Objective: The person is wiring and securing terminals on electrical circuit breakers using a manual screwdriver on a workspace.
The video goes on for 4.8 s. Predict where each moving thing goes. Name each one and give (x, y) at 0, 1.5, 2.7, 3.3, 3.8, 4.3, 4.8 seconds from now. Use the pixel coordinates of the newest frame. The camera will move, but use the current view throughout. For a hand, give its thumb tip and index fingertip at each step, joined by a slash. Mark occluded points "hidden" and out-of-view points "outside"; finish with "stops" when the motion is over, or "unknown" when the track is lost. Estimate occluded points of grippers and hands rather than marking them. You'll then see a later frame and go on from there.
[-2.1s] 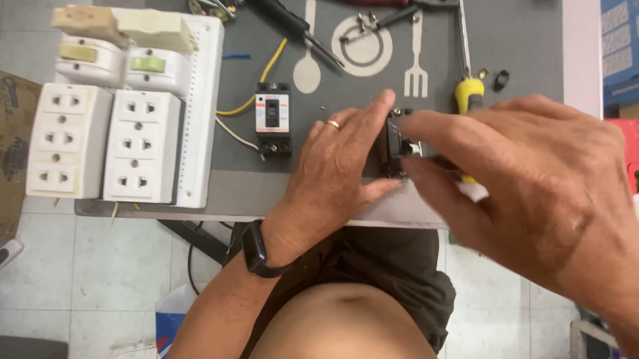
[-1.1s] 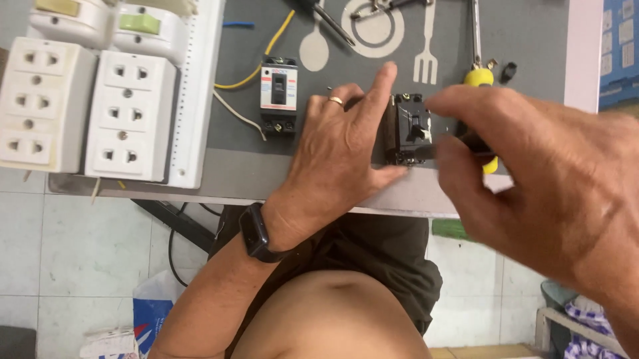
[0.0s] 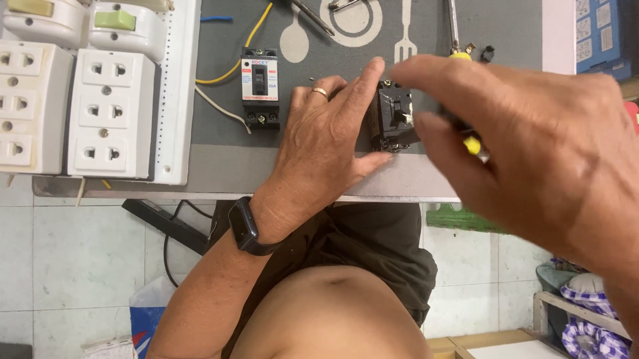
slim black screwdriver with blue cap: (454, 122) (419, 132) (419, 137) (458, 123) (434, 127) (448, 116) (431, 128)
right hand: (433, 110)/(405, 74) (439, 102)/(424, 84) (426, 116)/(414, 89) (408, 124)/(421, 79) (437, 124)/(399, 82) (422, 117)/(426, 98) (444, 125)/(398, 82)

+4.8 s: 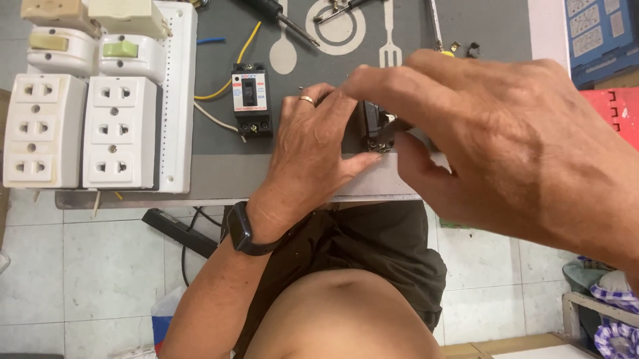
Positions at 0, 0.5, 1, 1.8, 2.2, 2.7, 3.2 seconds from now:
slim black screwdriver with blue cap: (399, 125) (421, 115) (401, 126) (391, 127) (425, 108) (415, 116) (395, 122)
right hand: (413, 121)/(364, 85) (386, 112)/(385, 83) (382, 127)/(366, 79) (419, 102)/(376, 63) (402, 104)/(380, 58) (413, 116)/(364, 75) (383, 133)/(361, 72)

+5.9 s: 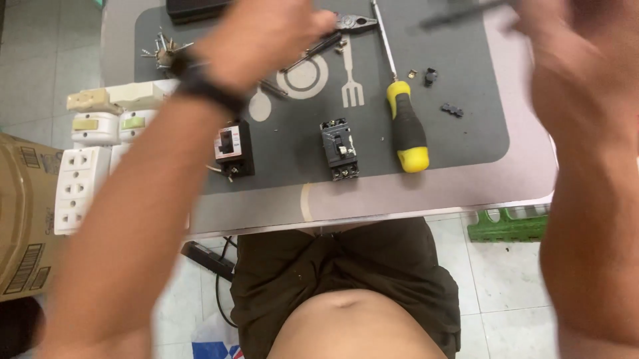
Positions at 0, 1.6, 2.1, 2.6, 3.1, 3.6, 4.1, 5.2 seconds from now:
black circuit breaker without label: (339, 150) outside outside stops
black circuit breaker with white label: (231, 147) hidden (222, 161) (326, 166) (335, 166) stops
slim black screwdriver with blue cap: (467, 13) (521, 140) (529, 137) (535, 134) (348, 93) (344, 105) (319, 117) (314, 106)
left hand: (333, 27)/(307, 33) (433, 8)/outside (231, 201)/(221, 115) (332, 203)/(305, 122) (339, 200)/(304, 116) (337, 192)/(305, 114) (337, 197)/(302, 116) (334, 200)/(299, 120)
right hand: (563, 5)/(542, 56) (555, 119)/(565, 103) unknown

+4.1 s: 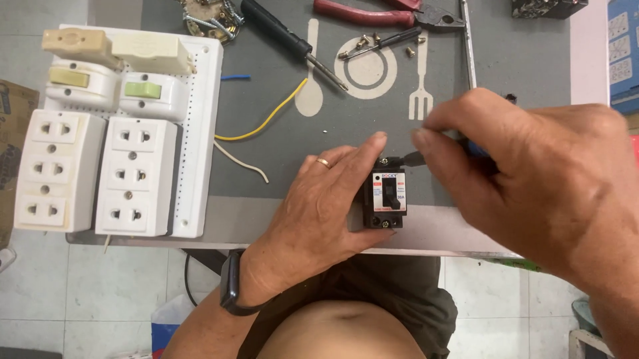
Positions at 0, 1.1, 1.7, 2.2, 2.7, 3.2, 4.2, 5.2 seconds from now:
slim black screwdriver with blue cap: (419, 158) (437, 153) (413, 165) (413, 164) (416, 157) (403, 167) (409, 167) (431, 150)
left hand: (390, 235)/(379, 140) (384, 237)/(376, 146) (381, 237)/(379, 151) stops
right hand: (432, 128)/(444, 138) (418, 152)/(402, 116) (440, 146)/(398, 103) (411, 130)/(427, 112) (425, 125)/(464, 105) (426, 140)/(417, 109) (443, 151)/(401, 116) (426, 149)/(393, 98)

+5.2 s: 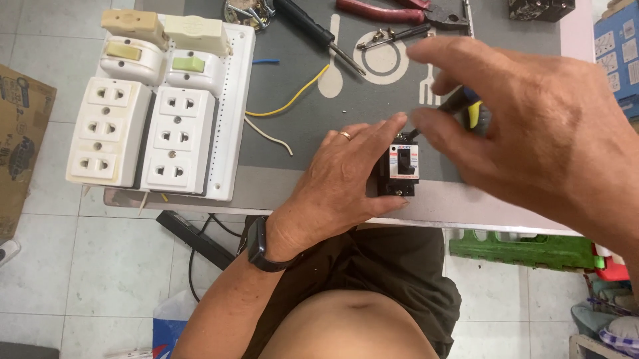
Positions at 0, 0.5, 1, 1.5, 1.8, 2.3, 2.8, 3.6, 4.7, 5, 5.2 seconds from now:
slim black screwdriver with blue cap: (451, 104) (456, 112) (450, 120) (444, 127) (446, 122) (465, 104) (441, 117) (449, 110) (447, 119) (453, 106) (442, 121)
right hand: (447, 103)/(419, 59) (465, 101)/(449, 44) (475, 92)/(449, 58) (457, 95)/(450, 70) (460, 94)/(447, 65) (457, 101)/(434, 63) (458, 90)/(441, 65) (468, 105)/(425, 48) (440, 103)/(425, 71) (470, 98)/(435, 55) (439, 83)/(450, 80)

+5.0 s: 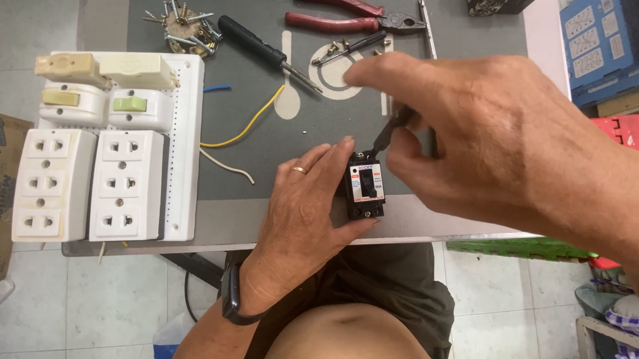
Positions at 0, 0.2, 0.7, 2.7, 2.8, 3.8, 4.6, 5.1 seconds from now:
black circuit breaker with white label: (366, 184) (366, 185) (366, 184) (369, 169) (369, 168) (368, 172) stops
slim black screwdriver with blue cap: (390, 130) (383, 145) (394, 127) (421, 112) (416, 109) (382, 109) (384, 113) (385, 116)
right hand: (408, 120)/(363, 79) (375, 107)/(387, 102) (393, 125)/(355, 83) (420, 124)/(408, 72) (418, 125)/(407, 71) (404, 97)/(375, 79) (395, 117)/(358, 94) (402, 105)/(366, 86)

